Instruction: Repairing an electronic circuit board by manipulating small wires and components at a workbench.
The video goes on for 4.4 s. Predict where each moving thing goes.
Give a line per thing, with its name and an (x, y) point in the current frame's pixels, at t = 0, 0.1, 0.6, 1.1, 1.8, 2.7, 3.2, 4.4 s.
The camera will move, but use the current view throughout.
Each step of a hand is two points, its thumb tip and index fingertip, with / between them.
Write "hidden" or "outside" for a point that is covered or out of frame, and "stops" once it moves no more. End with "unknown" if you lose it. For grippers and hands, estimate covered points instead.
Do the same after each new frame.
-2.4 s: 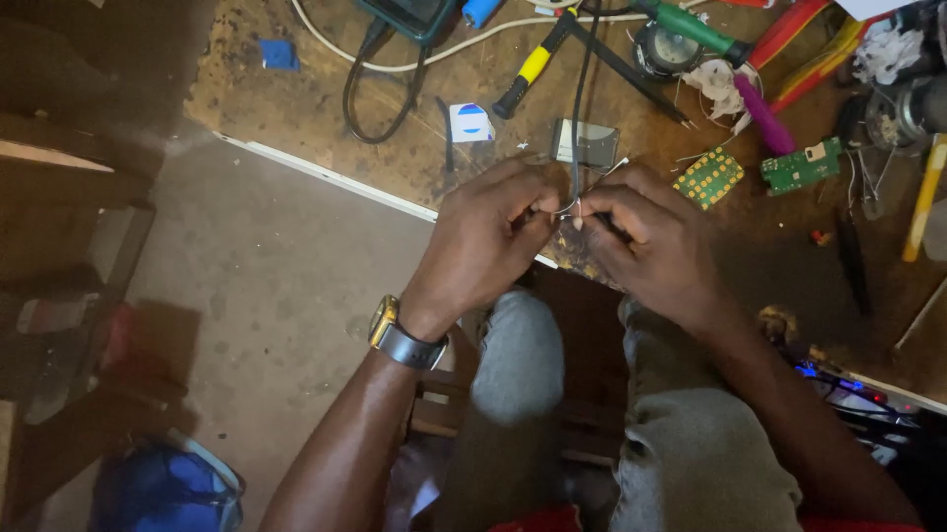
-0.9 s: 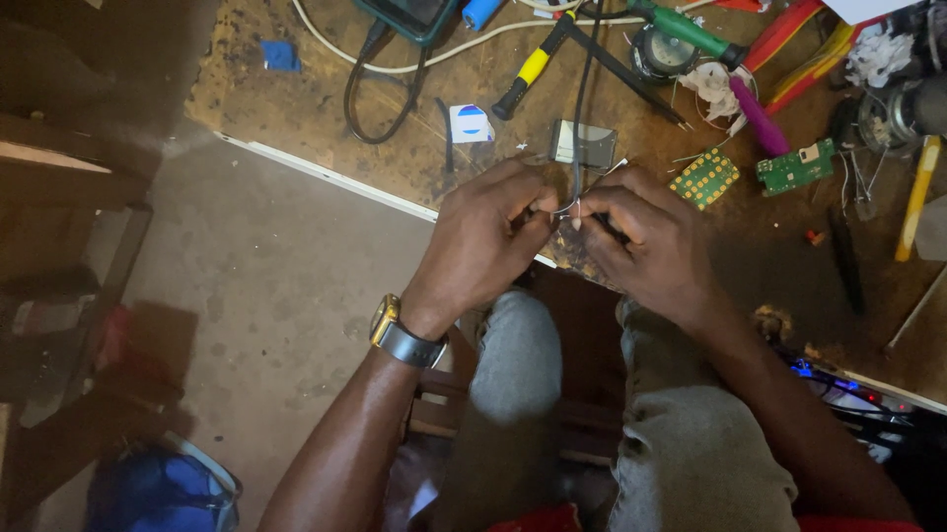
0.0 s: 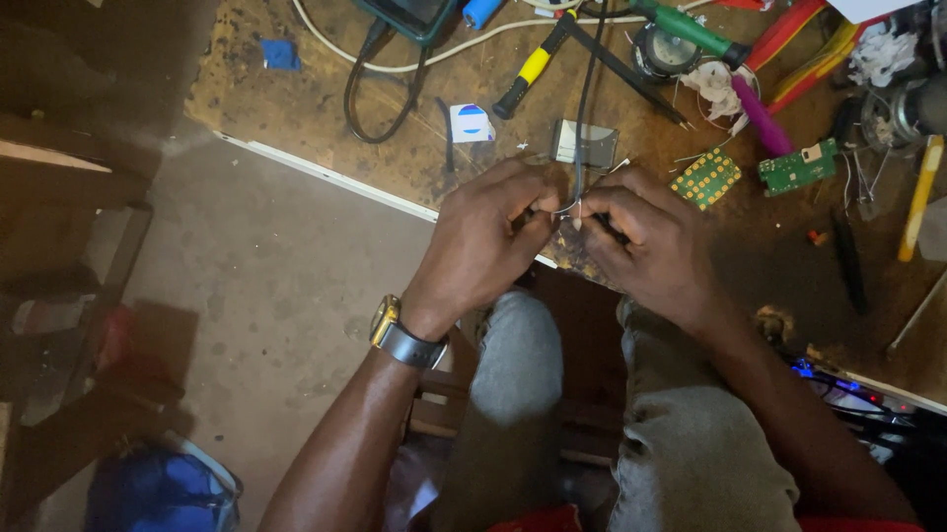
black cable with stripped wire ends: (580, 111) (580, 111) (580, 112) (575, 116) (570, 130) stops
left hand: (554, 204)/(564, 190) (555, 207)/(561, 197) (556, 209)/(560, 200) (550, 209)/(562, 198) (535, 206)/(551, 206) (541, 209)/(552, 209) (541, 208)/(552, 210) (541, 210)/(557, 202)

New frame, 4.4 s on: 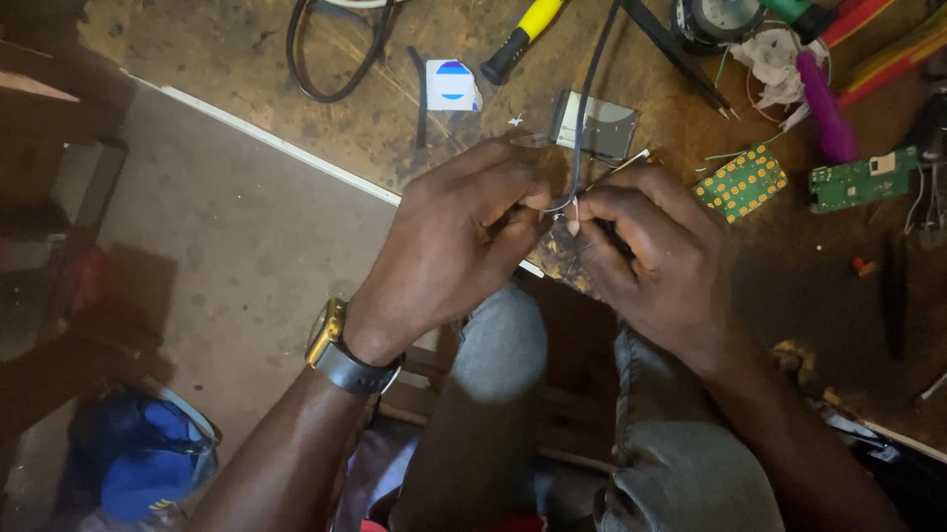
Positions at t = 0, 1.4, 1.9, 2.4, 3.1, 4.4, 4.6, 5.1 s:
black cable with stripped wire ends: (583, 103) (596, 95) (550, 104) (563, 99) (527, 95) (548, 102) (569, 103) (559, 99)
left hand: (529, 207)/(550, 200) (528, 220)/(536, 229) (534, 258)/(554, 262) (568, 253)/(559, 258) (527, 209)/(522, 201) (561, 239)/(556, 242) (558, 242)/(563, 259) (537, 230)/(541, 222)
right hand: (588, 212)/(582, 206) (597, 243)/(598, 237) (609, 218)/(608, 220) (591, 231)/(605, 223) (604, 243)/(603, 241) (599, 246)/(591, 230) (598, 251)/(591, 256) (633, 249)/(617, 256)

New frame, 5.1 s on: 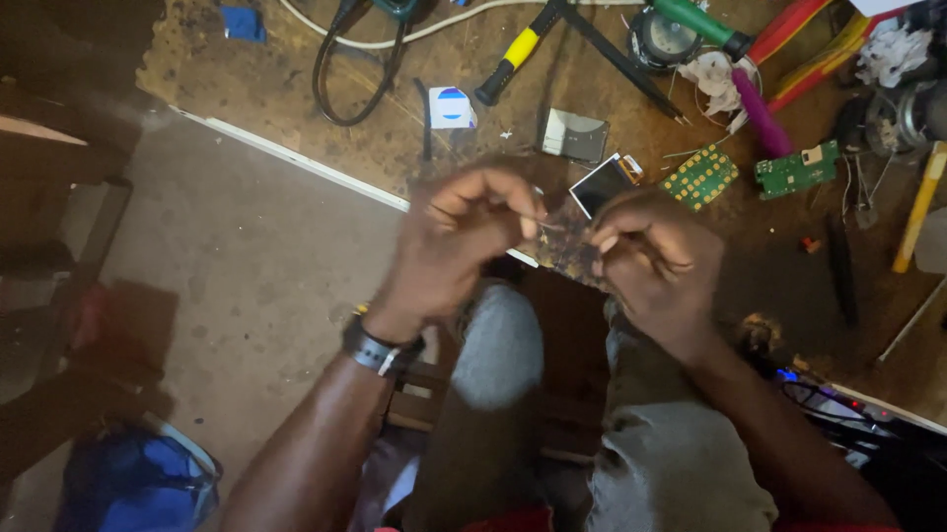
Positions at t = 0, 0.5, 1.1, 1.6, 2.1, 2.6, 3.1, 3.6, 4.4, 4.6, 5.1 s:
left hand: (529, 222)/(532, 212) (558, 235)/(552, 232) (553, 228)/(558, 215) (550, 220)/(559, 222) (522, 204)/(535, 210) (529, 198)/(540, 201) (548, 241)/(561, 225) (533, 251)/(552, 251) (528, 210)/(537, 214) (533, 201)/(541, 202) (533, 207)/(534, 209)
right hand: (611, 236)/(598, 241) (570, 239)/(574, 233) (589, 229)/(590, 232) (586, 219)/(586, 203) (571, 206)/(563, 197) (572, 200)/(571, 201) (609, 199)/(613, 201) (618, 195)/(620, 197) (565, 206)/(566, 198) stops

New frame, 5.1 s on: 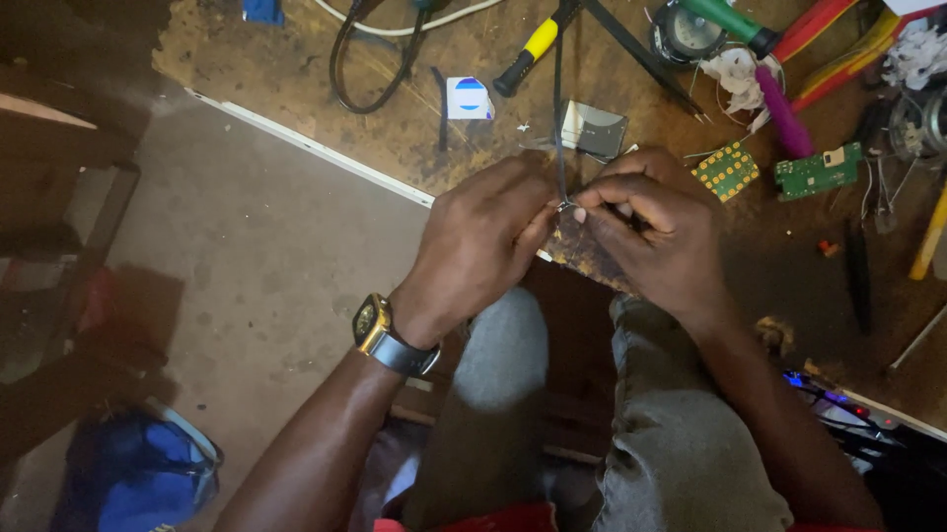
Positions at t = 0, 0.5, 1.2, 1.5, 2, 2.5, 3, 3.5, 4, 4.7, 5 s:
left hand: (550, 201)/(552, 203) (549, 198)/(552, 200) (551, 198)/(553, 197) (551, 198)/(552, 200) (554, 204)/(561, 197) (560, 203)/(566, 190) (566, 199)/(571, 189) (564, 199)/(566, 196) (561, 197)/(567, 193) (560, 196)/(566, 191) (547, 194)/(553, 190)

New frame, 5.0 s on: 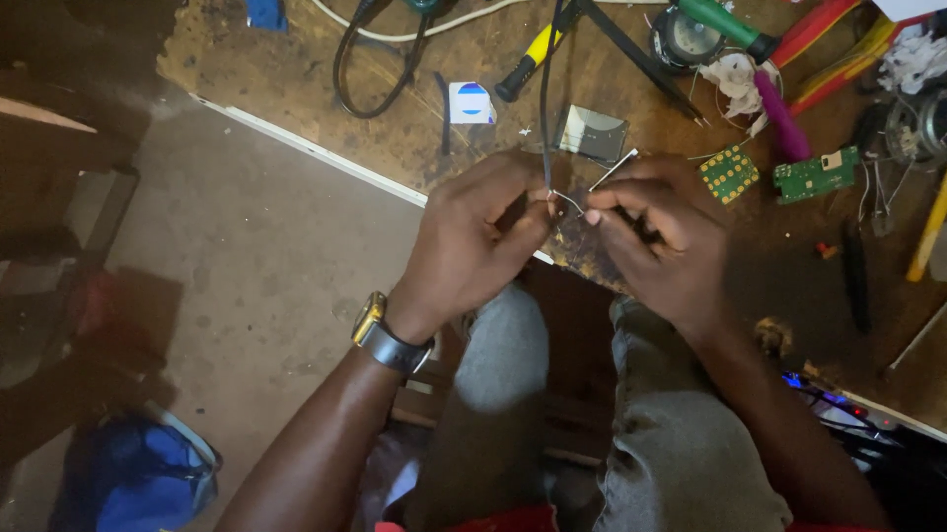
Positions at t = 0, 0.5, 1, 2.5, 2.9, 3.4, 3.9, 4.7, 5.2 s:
black cable with stripped wire ends: (543, 100) (507, 97) (500, 89) (503, 90) (503, 90) (505, 89) (505, 91) stops
tiny silver electronic component: hidden hidden hidden (628, 256) (638, 261) (641, 262) (645, 264) (585, 232) (558, 218)
left hand: (550, 199)/(555, 194) (509, 186)/(511, 188) (507, 183)/(507, 180) (516, 190)/(509, 191) (522, 186)/(519, 192) stops
right hand: (594, 203)/(594, 192) (572, 220)/(561, 216) (566, 206)/(580, 203) (637, 259)/(633, 259) (647, 264)/(642, 261) (652, 268)/(649, 262) (656, 267)/(648, 263) (585, 217)/(574, 220) (587, 225)/(573, 212)

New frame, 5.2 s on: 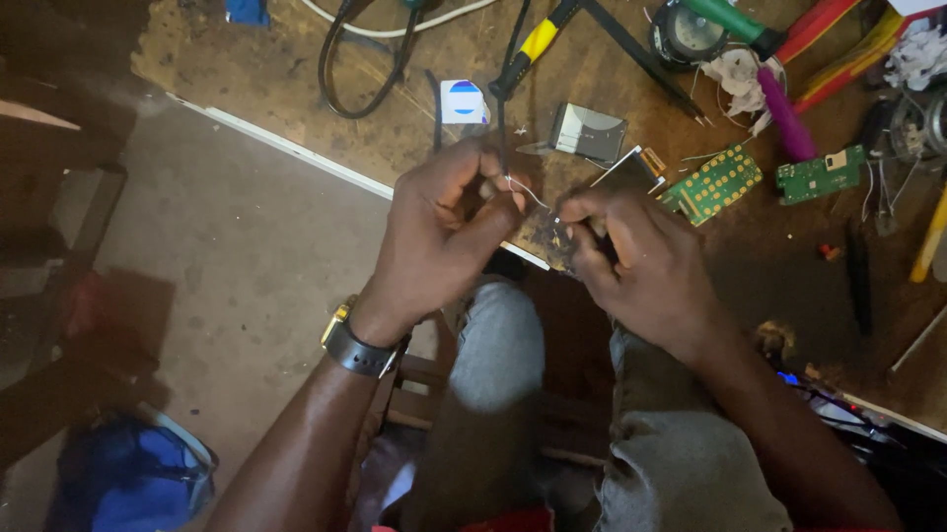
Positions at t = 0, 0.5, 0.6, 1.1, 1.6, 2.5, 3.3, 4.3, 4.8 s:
black cable with stripped wire ends: (500, 98) (503, 98) (504, 98) (502, 97) (505, 99) (504, 98) (527, 98) (522, 68) (532, 70)
left hand: (513, 192)/(514, 204) (516, 193)/(518, 202) (517, 197)/(511, 199) (517, 193)/(519, 202) (513, 197)/(507, 204) (510, 196)/(520, 200) (525, 203)/(518, 217) (525, 175)/(524, 181) (520, 177)/(521, 186)
right hand: (586, 228)/(571, 215) (590, 216)/(573, 208) (573, 219)/(559, 206) (571, 231)/(554, 213) (566, 217)/(566, 199) (586, 212)/(559, 190) (555, 215)/(554, 194) (573, 207)/(564, 203) (569, 222)/(559, 212)

